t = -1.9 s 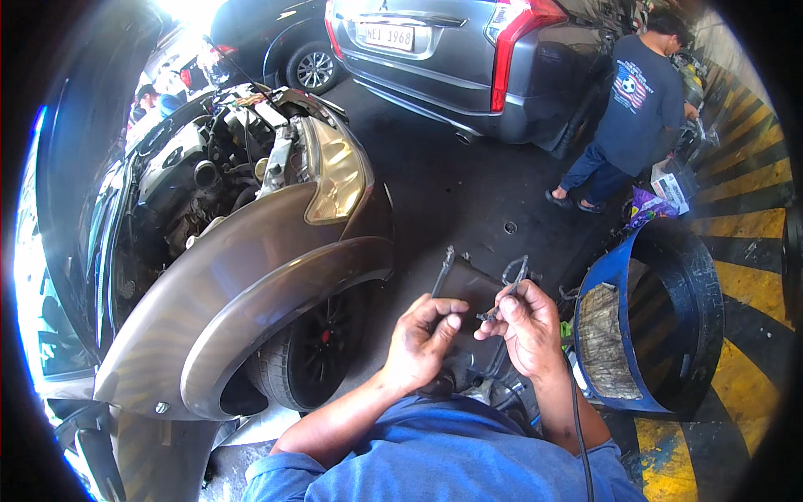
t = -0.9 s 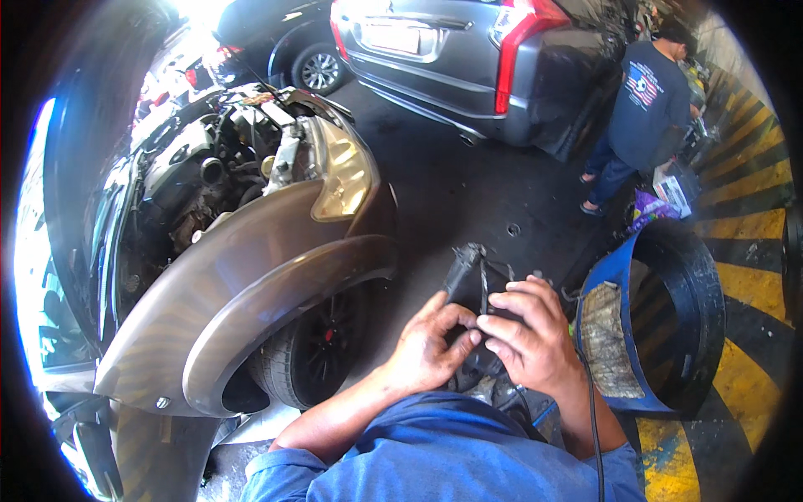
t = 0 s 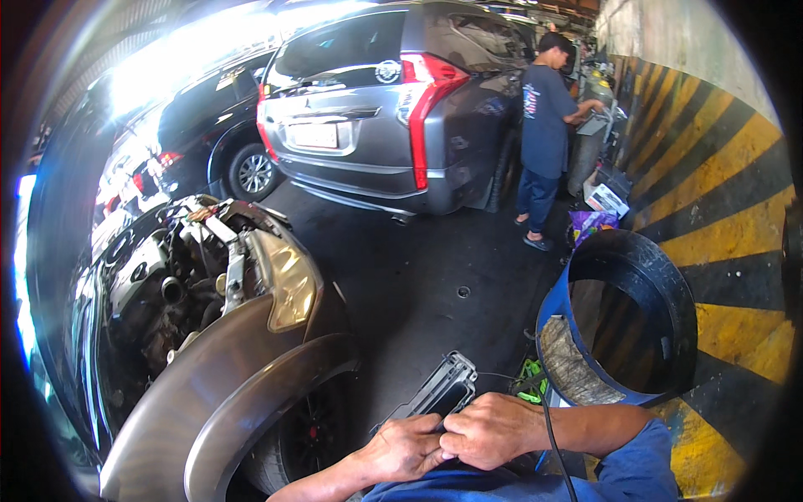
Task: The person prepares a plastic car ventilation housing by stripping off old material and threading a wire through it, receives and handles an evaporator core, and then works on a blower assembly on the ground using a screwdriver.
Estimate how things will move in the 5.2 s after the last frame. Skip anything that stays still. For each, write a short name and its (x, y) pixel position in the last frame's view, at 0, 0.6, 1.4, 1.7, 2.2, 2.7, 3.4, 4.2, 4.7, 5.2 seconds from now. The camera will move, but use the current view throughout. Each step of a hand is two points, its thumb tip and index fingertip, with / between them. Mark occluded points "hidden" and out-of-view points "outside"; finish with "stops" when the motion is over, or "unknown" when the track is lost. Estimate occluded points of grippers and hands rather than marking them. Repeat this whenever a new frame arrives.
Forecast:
black plastic ventilation housing: (437, 394) (420, 376) (440, 351) (420, 349) (418, 324) (431, 244) (491, 213) (555, 195) (559, 163) (560, 148)
left hand: (454, 451)/(447, 444) (407, 390)/(407, 385) (401, 357)/(417, 340) (380, 339)/(389, 314) (413, 269)/(408, 287) (441, 196)/(438, 215) (526, 188)/(522, 198) (593, 188)/(595, 190) (589, 158)/(587, 161) (588, 143)/(586, 148)
right hand: (454, 450)/(468, 442) (517, 391)/(516, 385) (513, 357)/(503, 343) (503, 355)/(504, 348) (503, 313)/(502, 320) (491, 240)/(491, 244) (543, 201)/(543, 203) (593, 193)/(597, 191) (589, 160)/(593, 158) (606, 152)/(608, 151)

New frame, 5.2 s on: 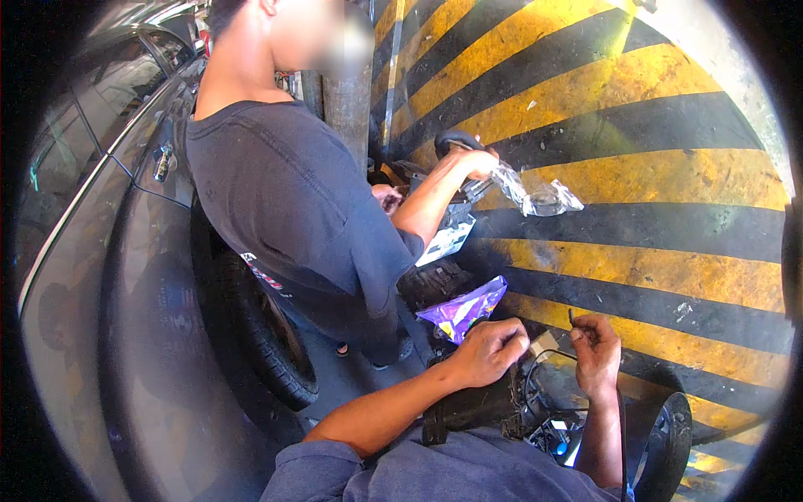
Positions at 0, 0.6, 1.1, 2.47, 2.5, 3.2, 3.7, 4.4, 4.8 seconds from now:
black plastic ventilation housing: (477, 408) (470, 396) (442, 397) (445, 363) (445, 362) (446, 364) (438, 370) (451, 351) (446, 348)
evaporator core with pipes: (458, 207) (458, 207) (481, 220) (673, 263) (674, 263) (675, 261) (668, 259) (654, 300) (643, 304)
left hand: (531, 341)/(519, 343) (510, 327)/(511, 326) (453, 326)/(455, 325) (453, 295)/(455, 298) (453, 295)/(455, 297) (457, 294)/(459, 295) (452, 293)/(455, 294) (453, 292)/(456, 295) (449, 288)/(450, 292)
right hand: (575, 332)/(577, 325) (542, 289)/(549, 272) (451, 250)/(504, 227) (684, 284)/(674, 258) (683, 285)/(674, 259) (686, 280)/(680, 256) (683, 276)/(678, 254) (675, 318)/(674, 277) (658, 323)/(661, 295)

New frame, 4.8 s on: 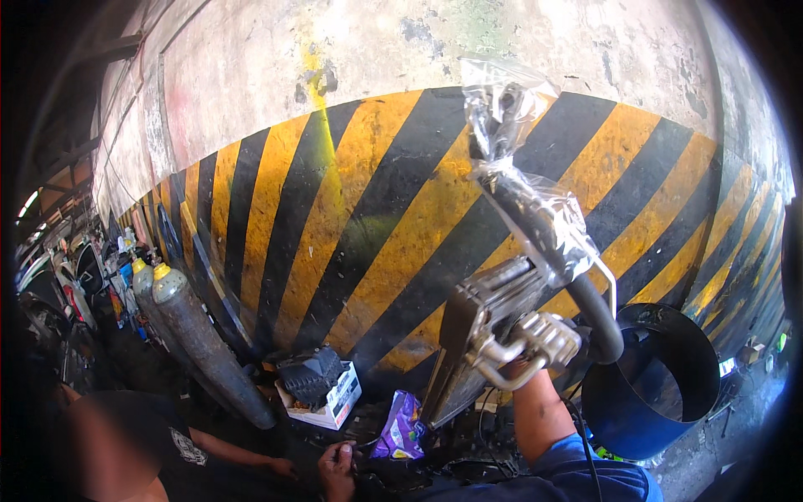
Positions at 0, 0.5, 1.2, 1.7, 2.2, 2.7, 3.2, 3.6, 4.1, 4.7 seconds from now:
black plastic ventilation housing: (383, 481) (387, 483) (393, 500) (414, 500) outside outside (455, 491) (514, 473) outside hidden
evaporator core with pipes: (483, 336) (471, 340) (438, 329) (348, 343) (315, 373) (281, 392) (281, 392) (281, 392) hidden hidden
left hand: (344, 443)/(351, 443) (350, 443)/(357, 444) (352, 450)/(356, 443) (376, 457)/(380, 447) (379, 459)/(379, 449) (383, 461)/(379, 453) (415, 441)/(427, 449) (459, 424)/(464, 443) (578, 464)/(575, 473) (670, 487)/(667, 484)
right hand: (521, 325)/(507, 301) (516, 316)/(498, 294) (477, 289)/(462, 287) (364, 295)/(358, 301) (318, 330)/(316, 334) (397, 456)/(383, 434) (495, 439)/(500, 438) (549, 466)/(533, 463) (643, 498)/(633, 494) unknown

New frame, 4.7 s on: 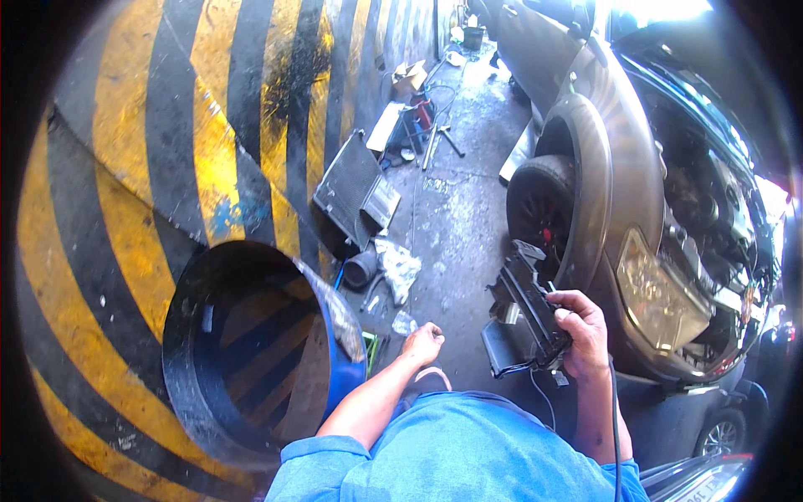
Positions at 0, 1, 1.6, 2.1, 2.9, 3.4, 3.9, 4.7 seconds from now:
black plastic ventilation housing: (524, 314) (522, 86) (494, 44) (490, 30) (469, 12) (478, 18) (490, 34) (491, 39)
car front door: (540, 56) (540, 56) (540, 56) (540, 56) (540, 56) (540, 56) (533, 56) (508, 57)
left hand: (444, 338)/(438, 332) (386, 249)/(391, 252) (421, 105)/(420, 108) (422, 109)/(419, 115) (458, 18)/(458, 17) (476, 23)/(476, 23) (492, 31)/(489, 33) (497, 36)/(495, 39)
right hand: (557, 316)/(550, 299) (543, 80)/(538, 80) (511, 40)/(507, 41) (502, 29)/(499, 30) (474, 14)/(477, 13) (485, 15)/(489, 16) (496, 37)/(492, 41) (463, 43)/(462, 45)

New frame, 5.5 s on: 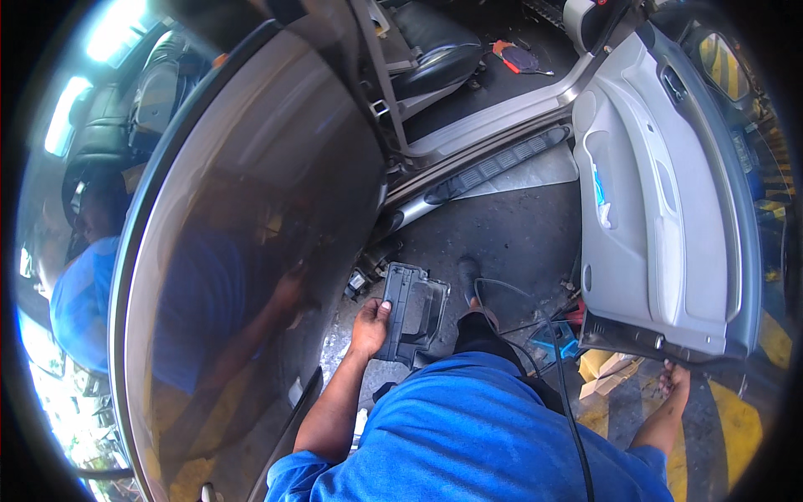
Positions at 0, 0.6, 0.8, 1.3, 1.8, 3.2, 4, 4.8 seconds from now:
black plastic ventilation housing: (412, 316) (455, 245) (453, 250) (455, 268) (447, 275) (460, 249) (419, 233) (419, 233)
car front door: (659, 213) (657, 174) stops
red-handled screwdriver: (512, 65) (512, 65) (512, 65) (512, 65) (512, 65) (464, 249) (434, 266) (410, 253)
black blower assembly: (366, 276) (366, 276) (366, 276) (366, 276) (366, 276) (366, 276) (366, 276) (385, 267)
left hand: (388, 301)/(387, 307) (427, 249)/(419, 257) (427, 253)/(418, 260) (431, 273)/(424, 283) (427, 291)/(426, 297) (453, 267)/(449, 262) (380, 284)/(386, 288) (381, 278)/(386, 277)
right hand: (665, 362)/(666, 366) (539, 332)/(546, 337) (530, 242)/(537, 254) (528, 63)/(525, 63) (514, 97)/(521, 101) (474, 271)/(469, 267) (436, 273)/(437, 269) (413, 262)/(404, 238)

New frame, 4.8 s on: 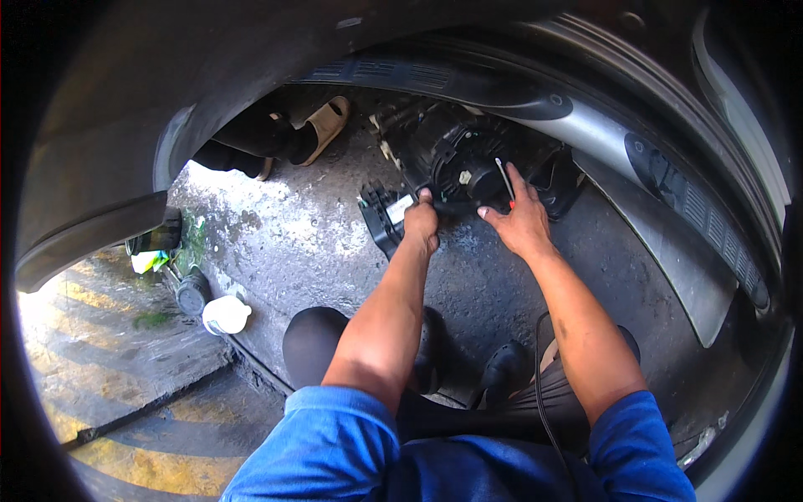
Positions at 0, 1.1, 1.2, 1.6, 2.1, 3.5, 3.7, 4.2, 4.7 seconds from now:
red-handled screwdriver: (508, 188) (441, 160) (438, 165) (585, 287) (621, 294) (511, 214) (501, 201) (501, 200) (503, 193)
black blower assembly: (439, 169) (404, 182) (400, 186) (419, 174) (435, 171) (407, 169) (416, 165) stops
left hand: (422, 185)/(431, 192) (419, 198)/(390, 177) (411, 195)/(386, 164) (415, 175)/(387, 125) (407, 174)/(392, 116) (483, 190)/(492, 176) (493, 188)/(495, 182) stops
right hand: (490, 210)/(516, 163) (437, 180)/(463, 124) (437, 184)/(465, 128) (590, 315)/(580, 304) (613, 320)/(613, 314) (527, 225)/(526, 210) (512, 212)/(516, 199) (513, 213)/(514, 202) (518, 202)/(520, 201)

